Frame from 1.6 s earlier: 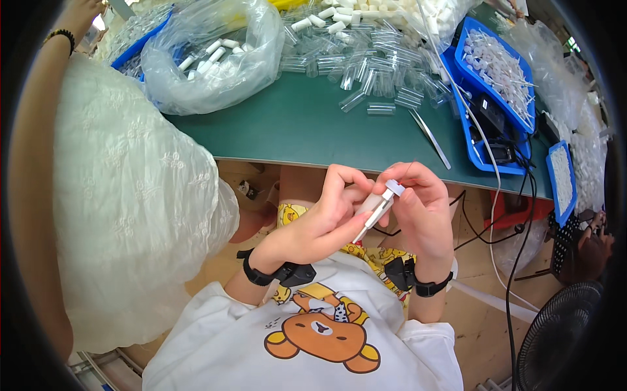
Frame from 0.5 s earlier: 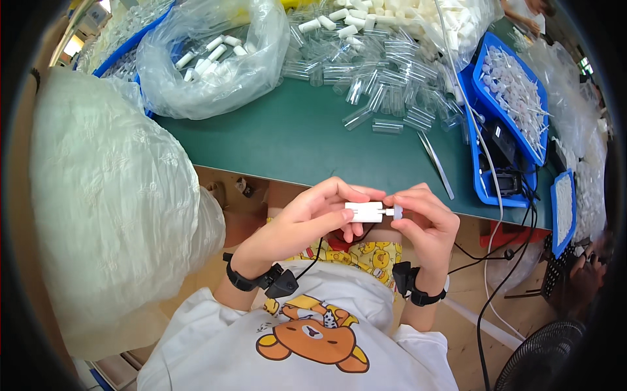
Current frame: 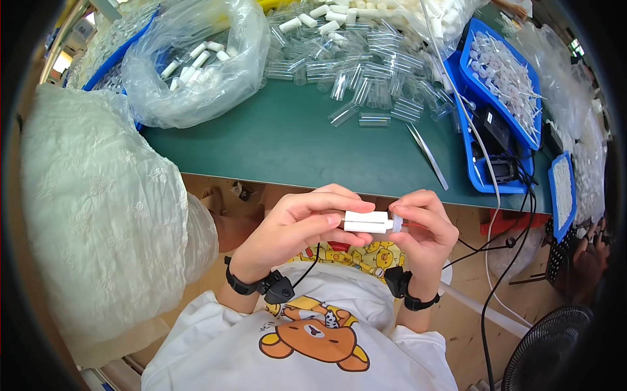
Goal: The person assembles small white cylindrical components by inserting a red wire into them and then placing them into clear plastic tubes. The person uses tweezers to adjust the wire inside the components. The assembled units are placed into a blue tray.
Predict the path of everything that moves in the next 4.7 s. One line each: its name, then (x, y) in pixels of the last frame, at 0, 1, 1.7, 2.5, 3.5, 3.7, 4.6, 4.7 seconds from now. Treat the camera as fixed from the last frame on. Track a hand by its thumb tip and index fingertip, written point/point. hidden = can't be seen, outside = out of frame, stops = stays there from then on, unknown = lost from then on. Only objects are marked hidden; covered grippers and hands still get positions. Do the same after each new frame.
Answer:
white slit cylinder: (365, 222) (379, 216) (372, 218) (367, 216) (366, 215) (364, 212) (363, 224) (364, 222)
plastic cap with stem and red wires: (397, 224) (403, 219) (395, 222) (390, 218) (383, 212) (385, 210) (386, 225) (387, 224)
left hand: (339, 217)/(367, 208) (362, 223)/(370, 218) (363, 228)/(373, 213) (370, 225)/(368, 204) (365, 212)/(368, 200) (369, 214)/(370, 199) (369, 232)/(371, 219) (370, 232)/(372, 219)
right hand: (382, 236)/(395, 210) (387, 232)/(404, 205) (378, 236)/(395, 209) (372, 239)/(391, 203) (377, 222)/(377, 198) (378, 224)/(380, 194) (369, 240)/(376, 209) (367, 244)/(379, 208)

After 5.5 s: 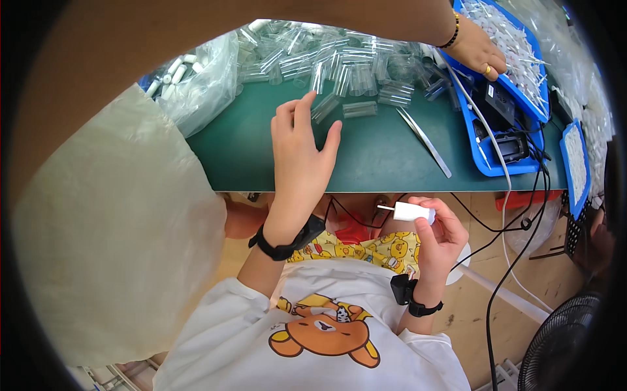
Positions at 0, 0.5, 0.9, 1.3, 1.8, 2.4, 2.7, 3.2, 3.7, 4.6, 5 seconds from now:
white slit cylinder: (411, 212) (409, 187) (376, 149) (367, 152) (358, 159) (341, 156) (326, 144) (319, 136) (322, 148) stops
plastic cap with stem and red wires: (431, 216) (432, 193) (398, 151) (386, 152) (377, 155) (354, 149) (333, 132) (324, 124) (326, 137) stops
clear plastic tube: (325, 109) (335, 148) (338, 154) (335, 158) (335, 164) (332, 164) (323, 149) (317, 140) (319, 152) stops
left hand: (328, 121)/(316, 98) (336, 158)/(338, 137) (337, 163)/(340, 140) (338, 170)/(344, 145) (338, 173)/(344, 151) (336, 170)/(337, 146) (319, 155)/(327, 136) (310, 121)/(329, 144) (316, 136)/(331, 156) (310, 130)/(330, 153) (317, 131)/(331, 154)
right hand: (413, 220)/(421, 202) (413, 196)/(421, 174) (385, 157)/(386, 137) (377, 157)/(375, 139) (365, 165)/(362, 144) (344, 163)/(337, 136) (363, 128)/(327, 111) (332, 129)/(316, 109) (328, 137)/(310, 124) (338, 129)/(313, 121) (333, 130)/(310, 120)

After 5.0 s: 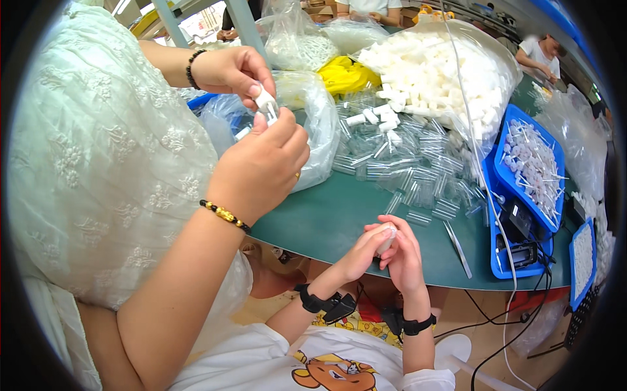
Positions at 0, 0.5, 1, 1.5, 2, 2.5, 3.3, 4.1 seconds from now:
white slit cylinder: (385, 241) (387, 240) (386, 241) (385, 242) (385, 242) (385, 242) (382, 221) (394, 232)
plastic cap with stem and red wires: (391, 232) (393, 230) (391, 231) (391, 232) (390, 232) (390, 232) (382, 207) (404, 229)
clear plastic tube: (383, 244) (385, 244) (384, 245) (384, 246) (383, 246) (383, 246) (382, 225) (390, 234)
left hand: (385, 227)/(389, 246) (388, 230)/(392, 248) (388, 231)/(394, 247) (385, 230)/(391, 248) (385, 230)/(392, 248) (386, 231)/(392, 248) (372, 219)/(396, 225) (392, 234)/(408, 234)
right hand: (399, 230)/(382, 217) (398, 232)/(383, 218) (398, 232)/(383, 219) (399, 234)/(382, 219) (399, 234)/(382, 219) (399, 235)/(382, 219) (411, 230)/(396, 206) (408, 250)/(423, 203)

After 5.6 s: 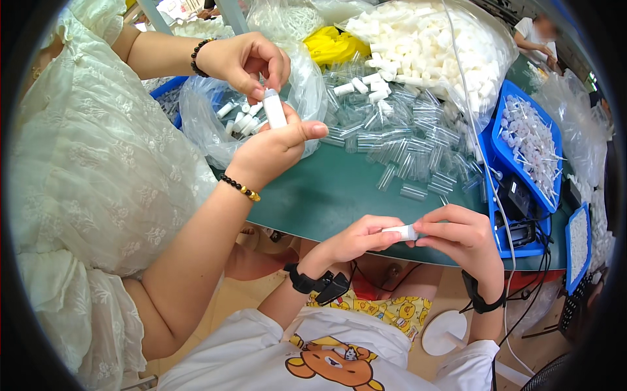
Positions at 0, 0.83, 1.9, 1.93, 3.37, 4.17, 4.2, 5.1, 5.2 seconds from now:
white slit cylinder: (398, 234) (397, 236) (390, 226) (390, 226) (390, 222) (394, 221) (394, 221) (389, 221) (389, 220)
plastic cap with stem and red wires: (413, 232) (412, 235) (406, 226) (406, 226) (406, 222) (410, 221) (410, 221) (404, 223) (403, 221)
clear plastic tube: (395, 234) (394, 236) (388, 226) (388, 226) (388, 222) (391, 221) (391, 222) stops
left hand: (400, 235)/(411, 239) (402, 239)/(409, 246) (393, 222)/(391, 225) (393, 223)/(391, 225) (395, 215)/(388, 224) (398, 219)/(399, 222) (398, 219)/(398, 223) (398, 222)/(394, 227) (397, 218)/(393, 224)
right hand: (424, 242)/(423, 227) (420, 241)/(418, 228) (414, 235)/(415, 221) (413, 235)/(415, 221) (410, 232)/(412, 217) (417, 232)/(415, 213) (417, 232)/(414, 213) (411, 229)/(411, 218) (409, 228)/(409, 216)

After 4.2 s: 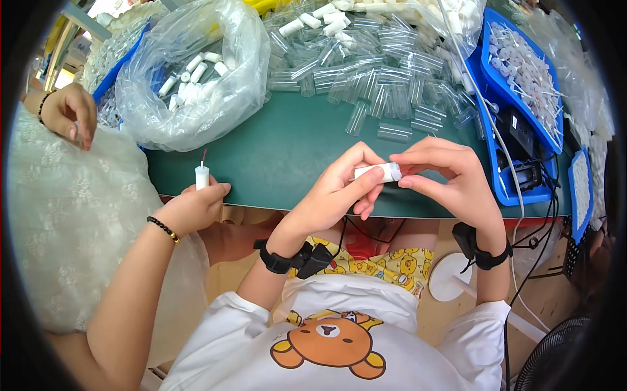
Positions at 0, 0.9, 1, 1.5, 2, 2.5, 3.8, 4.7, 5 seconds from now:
white slit cylinder: (373, 174) (368, 175) (367, 173) (367, 161) (388, 199) (389, 215) (380, 216) (369, 272) (366, 264)
plastic cap with stem and red wires: (395, 172) (388, 174) (386, 171) (370, 135) (393, 172) (395, 189) (374, 193) (376, 243) (372, 234)
clear plastic tube: (370, 175) (366, 176) (365, 173) (366, 167) (388, 203) (388, 218) (381, 218) (368, 274) (365, 266)
left hand: (379, 171)/(380, 175) (380, 174)/(375, 180) (377, 169)/(374, 177) (355, 150)/(384, 145) (377, 196)/(381, 154) (379, 207)/(387, 172) (369, 212)/(361, 178) (360, 287)/(358, 237) (359, 283)/(356, 231)
right hand: (405, 185)/(399, 162) (397, 181)/(395, 167) (394, 180)/(392, 165) (433, 159)/(420, 140) (370, 230)/(407, 156) (355, 245)/(408, 193) (364, 240)/(384, 186) (358, 309)/(382, 243) (355, 302)/(375, 230)

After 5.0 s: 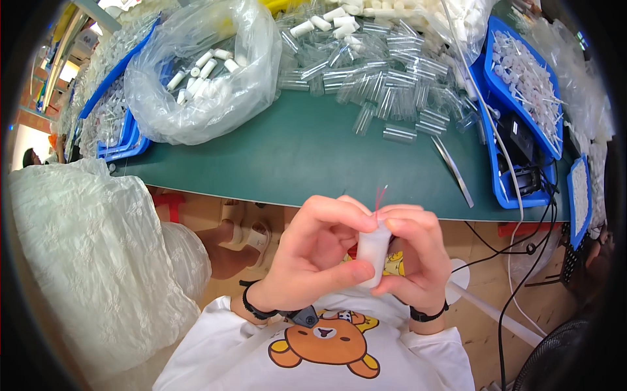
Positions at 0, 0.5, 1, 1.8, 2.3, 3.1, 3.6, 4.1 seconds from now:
white slit cylinder: (372, 256) (208, 80) (213, 53) hidden hidden hidden hidden hidden
plastic cap with stem and red wires: (379, 227) (196, 69) hidden hidden hidden hidden hidden hidden
clear plastic tube: (371, 258) (209, 81) (213, 53) hidden hidden hidden hidden hidden
white slit cylinder: hidden hidden hidden hidden (348, 34) (393, 224) (402, 235) (396, 232)
left hand: (365, 275)/(365, 222) (195, 84)/(190, 70) (347, 136)/(348, 110) (378, 152)/(381, 118) (373, 149)/(367, 114) (385, 244)/(376, 183) (395, 262)/(398, 216) (397, 246)/(393, 220)
right hand: (360, 295)/(382, 223) (405, 190)/(407, 168) (412, 193)/(405, 198) (370, 38)/(373, 36) (353, 21)/(351, 18) (390, 233)/(410, 176) (391, 254)/(421, 199) (417, 255)/(430, 204)

